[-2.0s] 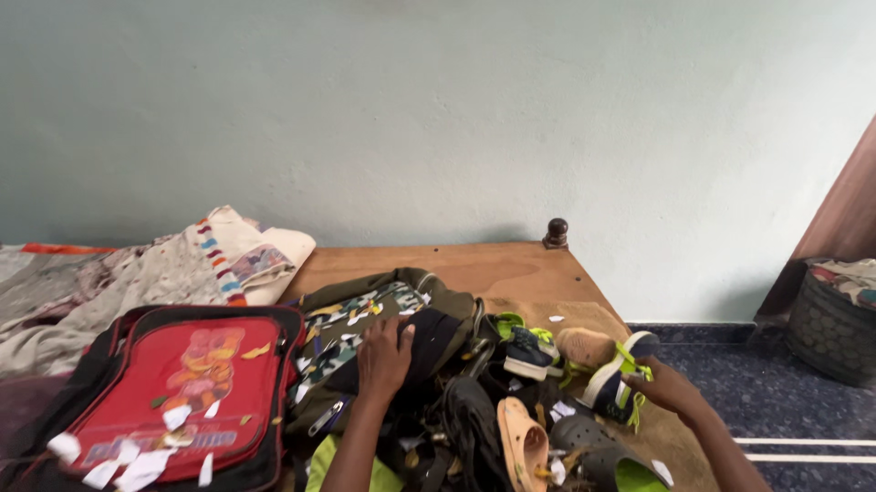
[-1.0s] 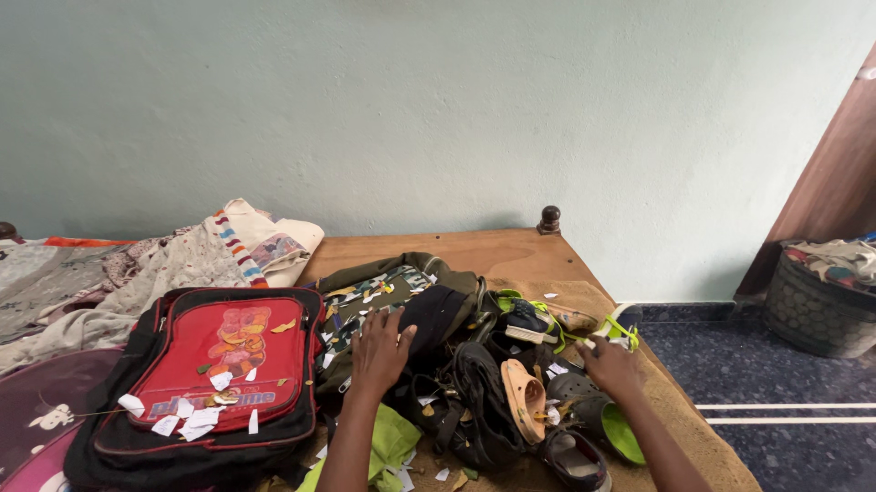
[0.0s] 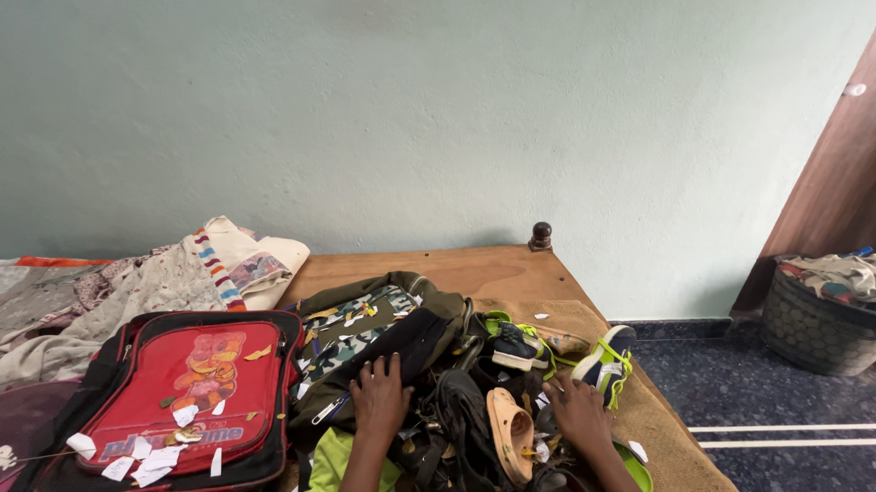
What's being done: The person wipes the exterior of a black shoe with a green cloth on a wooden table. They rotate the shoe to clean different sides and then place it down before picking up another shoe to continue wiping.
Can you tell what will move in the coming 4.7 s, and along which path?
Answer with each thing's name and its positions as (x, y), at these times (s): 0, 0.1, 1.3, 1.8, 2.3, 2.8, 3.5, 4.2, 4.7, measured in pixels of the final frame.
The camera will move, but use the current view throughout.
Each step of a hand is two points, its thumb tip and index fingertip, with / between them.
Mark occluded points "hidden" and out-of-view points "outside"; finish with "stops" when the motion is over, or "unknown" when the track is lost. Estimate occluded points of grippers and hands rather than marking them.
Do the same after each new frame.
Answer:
black leather shoe: (465, 426) (465, 426) (465, 426) (465, 426) (479, 419) (448, 426) (442, 428) (447, 368) (426, 355)
lime green cloth: (342, 465) (342, 465) (336, 472) (327, 441) (572, 384) (489, 432) (430, 480) (468, 414) (452, 404)
left hand: (409, 390)/(393, 356) (400, 382)/(387, 363) (334, 441)/(332, 422) (342, 361)/(337, 368) (481, 442)/(446, 376) (397, 436)/(406, 393) (391, 436)/(397, 406) (411, 370)/(419, 340) (401, 366)/(398, 337)
right hand: (545, 386)/(558, 375) (543, 391)/(555, 379) (414, 371)/(420, 368) (341, 415)/(353, 386) (577, 334)/(601, 320) (482, 389)/(492, 369) (422, 479)/(425, 447) (467, 360)/(464, 330) (449, 348)/(434, 327)

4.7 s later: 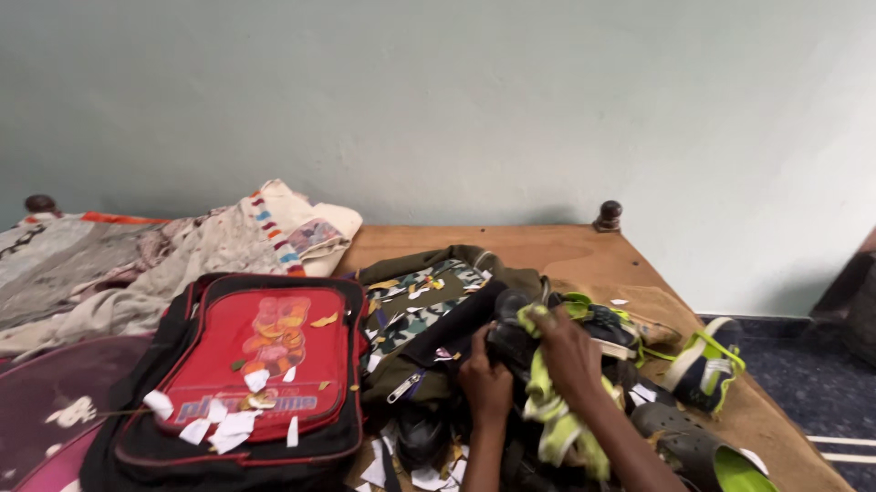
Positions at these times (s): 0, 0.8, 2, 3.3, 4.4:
black leather shoe: (512, 344) (491, 336) (501, 344) (513, 349) (512, 355)
lime green cloth: (552, 403) (533, 373) (546, 424) (559, 435) (591, 442)
left hand: (495, 356)/(492, 324) (490, 360)/(488, 332) (475, 365)/(453, 338) (483, 368)/(465, 346) (477, 367)/(457, 336)
right hand: (550, 341)/(532, 316) (520, 316)/(501, 302) (533, 412)/(514, 374) (556, 403)/(539, 377) (559, 438)/(547, 417)

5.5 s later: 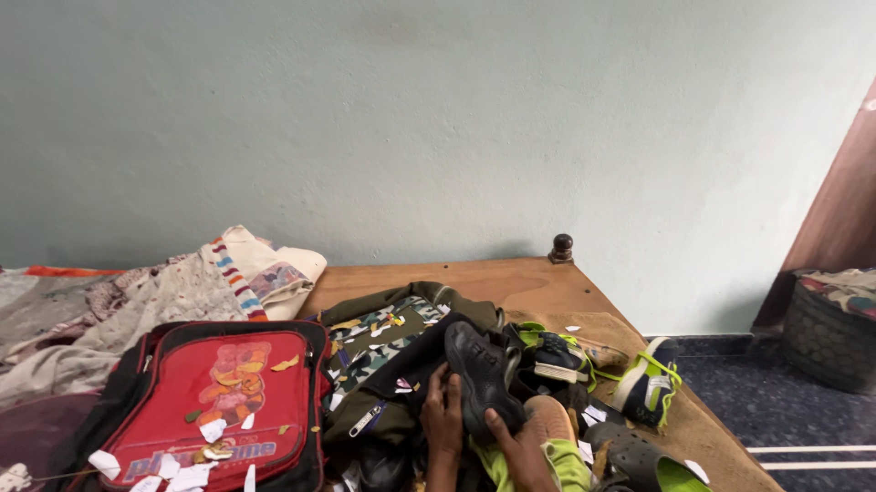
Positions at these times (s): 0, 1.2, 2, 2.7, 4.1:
black leather shoe: (482, 381) (484, 377) (476, 374) (480, 375) (465, 376)
lime green cloth: (547, 466) (523, 440) (523, 441) (522, 425) (519, 404)
left hand: (454, 374)/(450, 363) (477, 392)/(455, 351) (467, 383)/(452, 348) stops
right hand: (494, 410)/(496, 404) (491, 423)/(488, 407) (494, 407)/(483, 387) (493, 409)/(492, 387) (457, 350)/(478, 342)

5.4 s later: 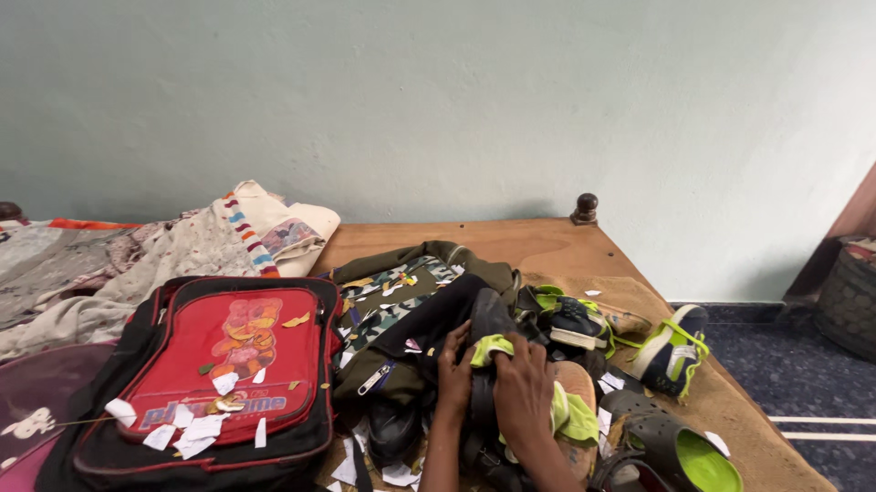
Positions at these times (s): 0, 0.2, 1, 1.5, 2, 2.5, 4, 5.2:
black leather shoe: (491, 350) (497, 352) (490, 361) (494, 346) (491, 356) (489, 359) (447, 360) (453, 380)
lime green cloth: (545, 392) (540, 399) (534, 370) (534, 388) (549, 383) (526, 401) (510, 368) (497, 382)
left hand: (476, 346)/(471, 322) (482, 346)/(474, 324) (479, 348)/(474, 326) (475, 347)/(472, 323) (482, 348)/(475, 327) (489, 366)/(467, 322) (430, 346)/(454, 342) (429, 358)/(455, 350)
right hand: (506, 370)/(500, 355) (509, 404)/(503, 389) (515, 314)/(507, 304) (503, 392)/(502, 378) (508, 339)/(507, 329) (511, 355)/(505, 347) (482, 375)/(464, 347) (487, 352)/(466, 335)

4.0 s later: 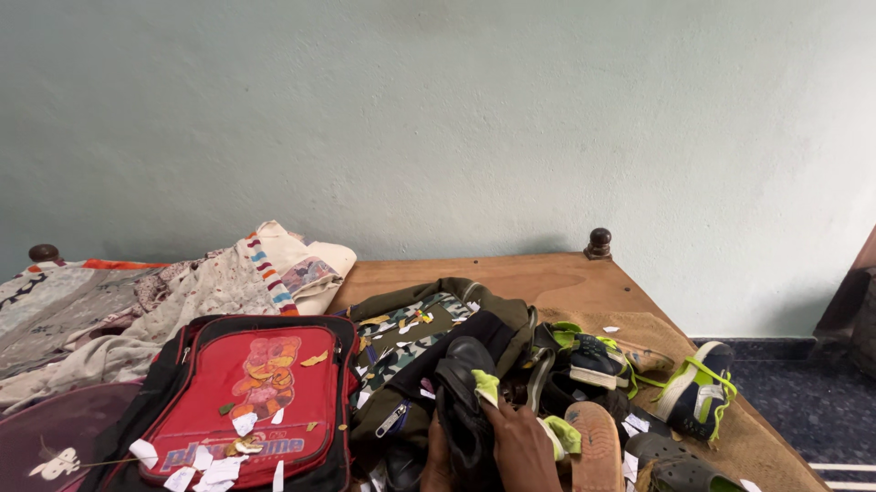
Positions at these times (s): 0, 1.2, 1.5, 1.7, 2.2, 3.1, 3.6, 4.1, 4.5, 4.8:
black leather shoe: (464, 407) (471, 431) (471, 428) (473, 430) (463, 431) (456, 417) (474, 406) (505, 417) (524, 392) (517, 393)
lime green cloth: (531, 418) (518, 434) (527, 430) (524, 434) (533, 440) (535, 448) (497, 451) outside (540, 466) (547, 459)
left hand: (446, 392)/(471, 388) (445, 406)/(473, 397) (444, 407)/(473, 396) (446, 408)/(473, 396) (441, 412)/(466, 399) (436, 417)/(461, 400) (441, 408)/(452, 389) (497, 399)/(453, 381) (512, 424)/(493, 400) (520, 417)/(498, 401)
right hand: (501, 425)/(481, 394) (506, 401)/(483, 382) (499, 373)/(477, 366) (502, 381)/(481, 370) (497, 451)/(491, 423) (485, 439)/(495, 412) (500, 482)/(506, 448) outside/(534, 482) (520, 419)/(524, 411) (525, 385)/(534, 377)

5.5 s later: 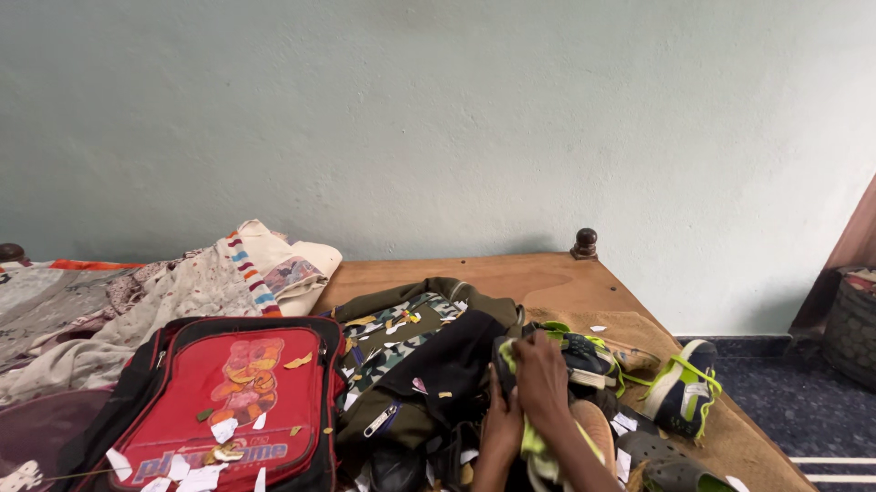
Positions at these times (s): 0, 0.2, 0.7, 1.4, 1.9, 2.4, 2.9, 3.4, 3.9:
black leather shoe: (506, 376) (502, 369) (515, 391) (522, 374) (504, 369) (516, 391) (504, 385) (507, 410) (498, 426)
lime green cloth: (530, 422) (528, 416) (547, 451) (538, 420) (523, 384) (545, 446) (534, 411) (582, 458) (515, 402)
left hand: (515, 393)/(488, 369) (510, 388)/(487, 365) (511, 393)/(495, 366) (508, 387)/(498, 358) (500, 404)/(488, 371) (501, 403)/(483, 375) (496, 404)/(485, 381) (474, 404)/(482, 390) (469, 407)/(514, 401)
right hand: (519, 357)/(515, 349) (518, 349)/(515, 340) (542, 419)/(530, 390) (534, 436)/(526, 405) (510, 345)/(507, 331) (535, 462)/(521, 432) (542, 397)/(534, 367) (619, 455)/(603, 436) (533, 411)/(514, 379)

